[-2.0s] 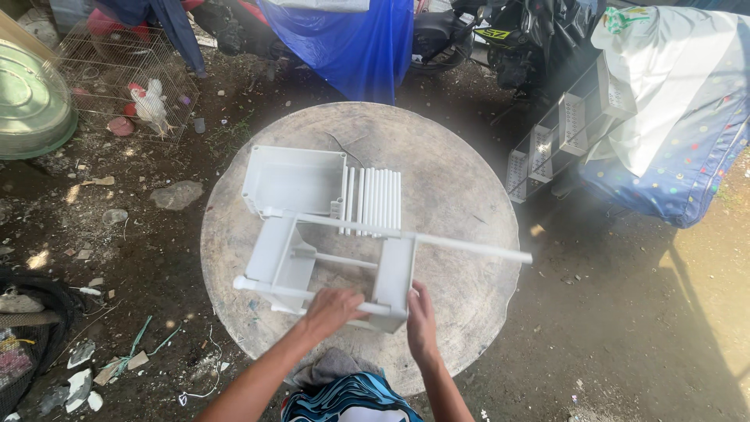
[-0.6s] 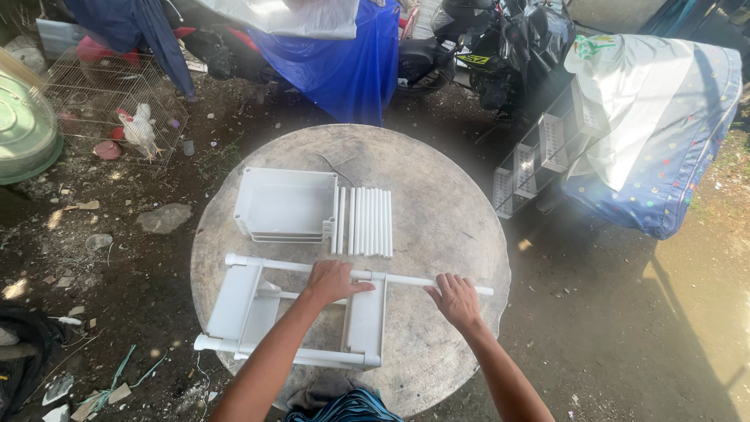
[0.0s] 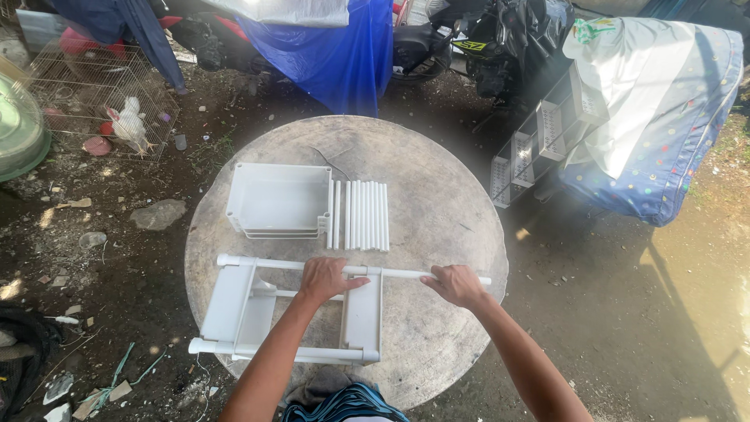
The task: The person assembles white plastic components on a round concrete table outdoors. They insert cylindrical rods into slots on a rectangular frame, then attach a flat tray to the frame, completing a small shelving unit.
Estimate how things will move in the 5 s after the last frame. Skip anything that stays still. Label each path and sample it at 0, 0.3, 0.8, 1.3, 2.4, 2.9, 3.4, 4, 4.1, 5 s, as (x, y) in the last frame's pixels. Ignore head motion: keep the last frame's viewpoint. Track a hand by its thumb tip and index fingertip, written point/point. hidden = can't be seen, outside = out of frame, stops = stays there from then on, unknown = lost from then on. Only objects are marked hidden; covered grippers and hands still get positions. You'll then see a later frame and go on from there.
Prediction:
right hand: (423, 281)/(441, 286) (422, 281)/(433, 279) (421, 277)/(439, 282) (423, 286)/(433, 282) (430, 282)/(437, 283) (443, 283)/(451, 271) (441, 280)/(454, 282) (436, 275)/(443, 280) (425, 278)/(434, 279) (411, 269)/(433, 285)

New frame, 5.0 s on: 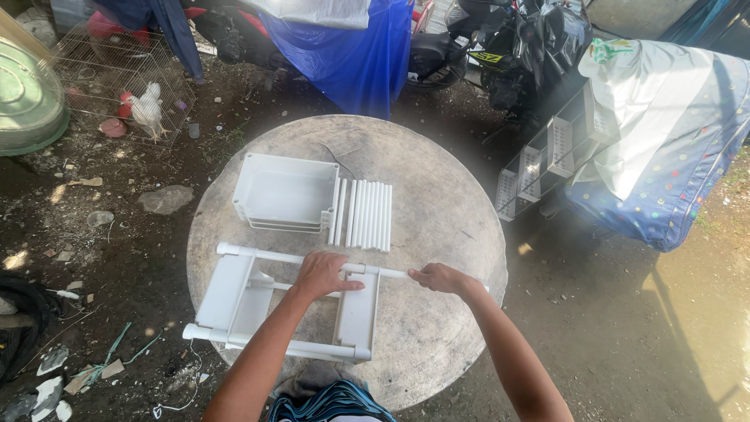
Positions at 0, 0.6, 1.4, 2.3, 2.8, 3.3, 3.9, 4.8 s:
right hand: (409, 271)/(429, 289) (429, 286)/(446, 279) (426, 297)/(435, 288) (417, 284)/(427, 289) (403, 291)/(414, 271) (401, 279)/(418, 281) (396, 273)/(402, 269) (391, 271)/(399, 275)

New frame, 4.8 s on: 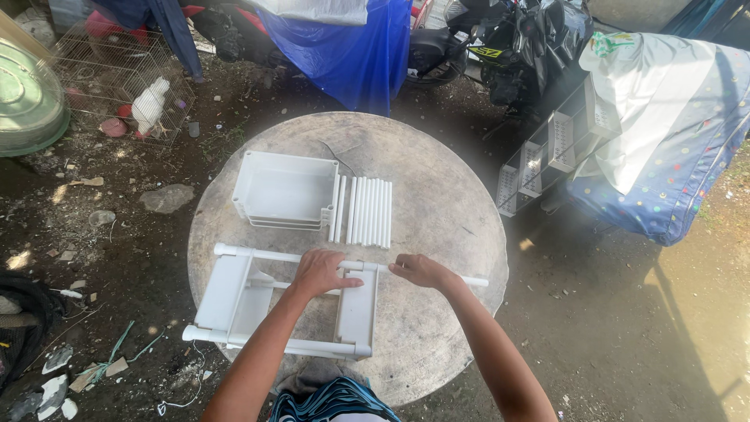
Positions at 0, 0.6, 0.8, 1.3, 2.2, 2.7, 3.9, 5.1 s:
right hand: (391, 268)/(399, 272) (402, 273)/(410, 270) (402, 274)/(414, 278) (407, 269)/(413, 274) (422, 275)/(432, 287) (418, 277)/(428, 273) (426, 280)/(438, 279) (417, 273)/(425, 288)

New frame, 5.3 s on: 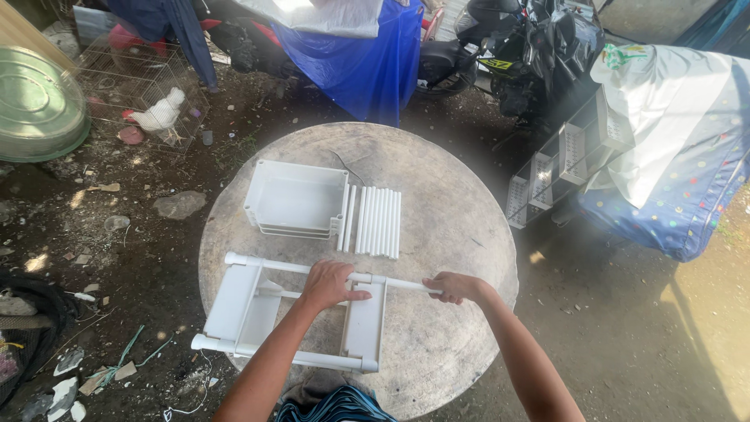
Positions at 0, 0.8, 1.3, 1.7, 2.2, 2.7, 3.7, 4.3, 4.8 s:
right hand: (422, 284)/(437, 301) (435, 287)/(444, 298) (432, 293)/(440, 285) (437, 290)/(444, 298) (435, 295)/(440, 286) (439, 290)/(448, 307) (442, 291)/(457, 311) (455, 298)/(459, 295) (454, 300)/(460, 303)

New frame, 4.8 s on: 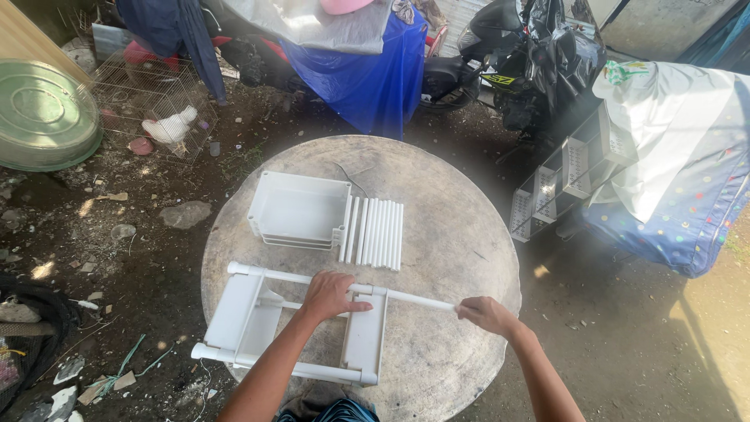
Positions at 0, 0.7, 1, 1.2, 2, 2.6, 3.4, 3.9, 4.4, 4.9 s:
right hand: (455, 312)/(462, 315) (461, 304)/(468, 317) (457, 311)/(464, 302) (460, 310)/(467, 301) (454, 312)/(458, 303) (452, 300)/(459, 316) (459, 301)/(466, 307) (463, 310)/(465, 306) (458, 299)/(465, 322) (465, 304)/(464, 316)

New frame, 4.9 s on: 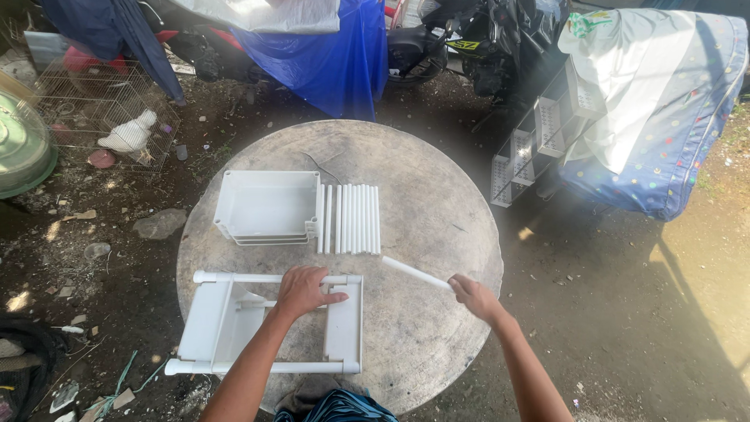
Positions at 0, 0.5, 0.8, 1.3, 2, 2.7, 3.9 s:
white plastic shelf frame: (271, 324) (270, 323) (269, 322) (269, 328) (279, 305) (276, 323) (288, 333)
white plastic rod: (424, 277) (443, 224) (408, 213) (384, 219) (373, 211) stops
right hand: (451, 284)/(452, 295) (447, 277)/(445, 252) (419, 257)/(415, 243) (387, 247)/(385, 243) (334, 239)/(340, 234) (367, 267)/(360, 272) (370, 281)/(372, 293)

